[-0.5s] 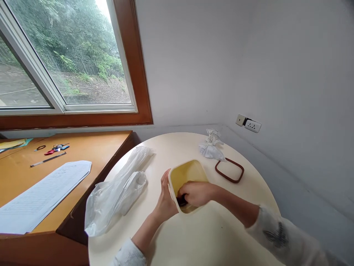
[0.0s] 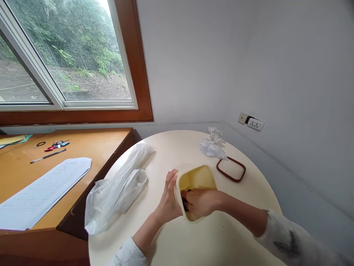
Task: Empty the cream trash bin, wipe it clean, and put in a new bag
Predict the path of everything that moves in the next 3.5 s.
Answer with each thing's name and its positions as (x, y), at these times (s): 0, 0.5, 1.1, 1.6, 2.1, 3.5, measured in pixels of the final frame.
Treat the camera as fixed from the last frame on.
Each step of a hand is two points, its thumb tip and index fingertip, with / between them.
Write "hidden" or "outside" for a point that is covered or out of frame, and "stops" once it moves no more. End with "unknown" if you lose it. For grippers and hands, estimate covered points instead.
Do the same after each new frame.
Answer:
cream plastic trash bin: (195, 188) (195, 189) (189, 178) (188, 181) (188, 181) (187, 177)
purple cloth: (186, 201) (197, 199) (181, 192) (187, 180) hidden (180, 180)
left hand: (193, 207)/(176, 176) (191, 204)/(179, 173) (183, 189)/(169, 172) (183, 189)/(175, 171) (182, 189)/(178, 173) (183, 192)/(170, 168)
right hand: (189, 206)/(190, 209) (197, 215)/(196, 209) (182, 199)/(176, 188) (190, 191)/(186, 189) unknown

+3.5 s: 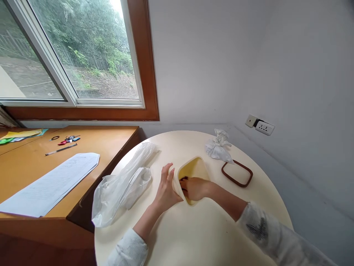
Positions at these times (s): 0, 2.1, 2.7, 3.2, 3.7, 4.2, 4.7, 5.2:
cream plastic trash bin: (192, 178) (195, 184) (187, 175) (187, 175) (186, 176) (185, 177) (185, 177) (181, 168)
purple cloth: (184, 180) (188, 181) (218, 192) (198, 152) (168, 166) (211, 179) (204, 169) (233, 180)
left hand: (187, 193)/(175, 168) (187, 194)/(183, 173) (183, 191)/(171, 163) (184, 194)/(170, 165) unknown
right hand: (183, 191)/(183, 191) (190, 190)/(189, 191) (223, 181)/(215, 185) (197, 154)/(193, 158) (172, 175)/(158, 169) (214, 170)/(206, 177) (211, 171)/(201, 171) (238, 176)/(233, 179)

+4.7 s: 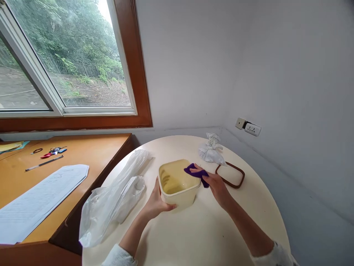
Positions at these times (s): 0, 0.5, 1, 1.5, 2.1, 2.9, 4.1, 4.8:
cream plastic trash bin: (179, 183) (175, 174) (171, 166) stops
purple cloth: (197, 174) (227, 182) (218, 200) (191, 235) (185, 190) (187, 233) (202, 205) (215, 238)
brown bin rim ring: (230, 174) (231, 174) (222, 186) (194, 208) (192, 212) (190, 210) (191, 217) (189, 206)
right hand: (203, 175)/(194, 176) (231, 178)/(227, 181) (221, 198)/(216, 197) (198, 234)/(190, 229) (188, 190)/(182, 185) (194, 241)/(183, 247) (209, 217)/(200, 199) (218, 221)/(210, 217)

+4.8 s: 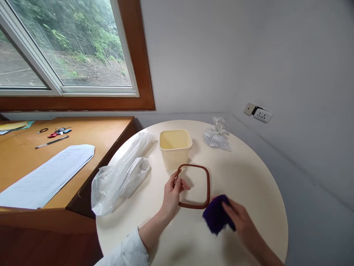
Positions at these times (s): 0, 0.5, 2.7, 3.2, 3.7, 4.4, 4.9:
cream plastic trash bin: (175, 149) (175, 149) (173, 153) (177, 156) (181, 149) stops
purple cloth: (218, 214) (235, 184) (239, 187) stops
brown bin rim ring: (192, 186) (194, 189) (239, 189) stops
left hand: (181, 176)/(182, 170) (181, 176)/(183, 180) unknown
right hand: (222, 200)/(212, 196) (234, 175)/(234, 171) (181, 186)/(179, 170) (191, 158)/(184, 159) (193, 154)/(187, 154) (190, 202)/(185, 184) (183, 203)/(179, 185)

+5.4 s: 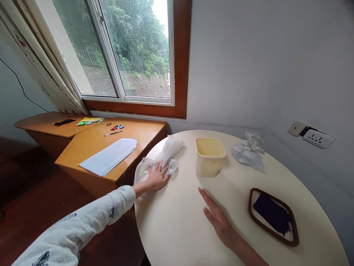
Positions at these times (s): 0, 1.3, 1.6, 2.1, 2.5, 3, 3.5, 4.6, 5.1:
empty white plastic bag: (159, 166) (202, 226) (204, 207) (218, 207) (257, 152) (245, 142) (232, 146) (218, 176) (208, 157)
left hand: (171, 175)/(169, 166) (185, 198)/(195, 171) (179, 166)/(178, 170) (228, 152)/(221, 159) (215, 120)/(211, 125) (213, 149)/(215, 132) (224, 150)/(222, 141) (201, 157)/(195, 166) (195, 131)/(196, 136)

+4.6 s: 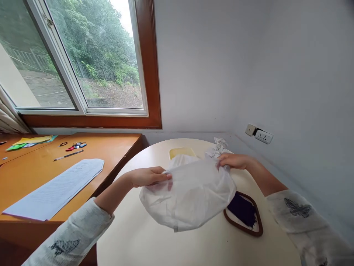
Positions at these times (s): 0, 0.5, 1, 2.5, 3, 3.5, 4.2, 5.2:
cream plastic trash bin: (181, 158) (181, 158) (181, 158) (196, 184) stops
empty white plastic bag: (189, 191) (183, 169) (182, 174) (188, 186) stops
left hand: (172, 173)/(167, 183) (168, 144)/(171, 148) (164, 157)/(163, 154) (191, 196)/(188, 203) (192, 197)/(189, 204) (189, 196)/(186, 202) (189, 193)/(185, 200) (187, 193)/(184, 199)
right hand: (221, 166)/(218, 165) (197, 147)/(196, 150) (197, 161)/(197, 157) unknown

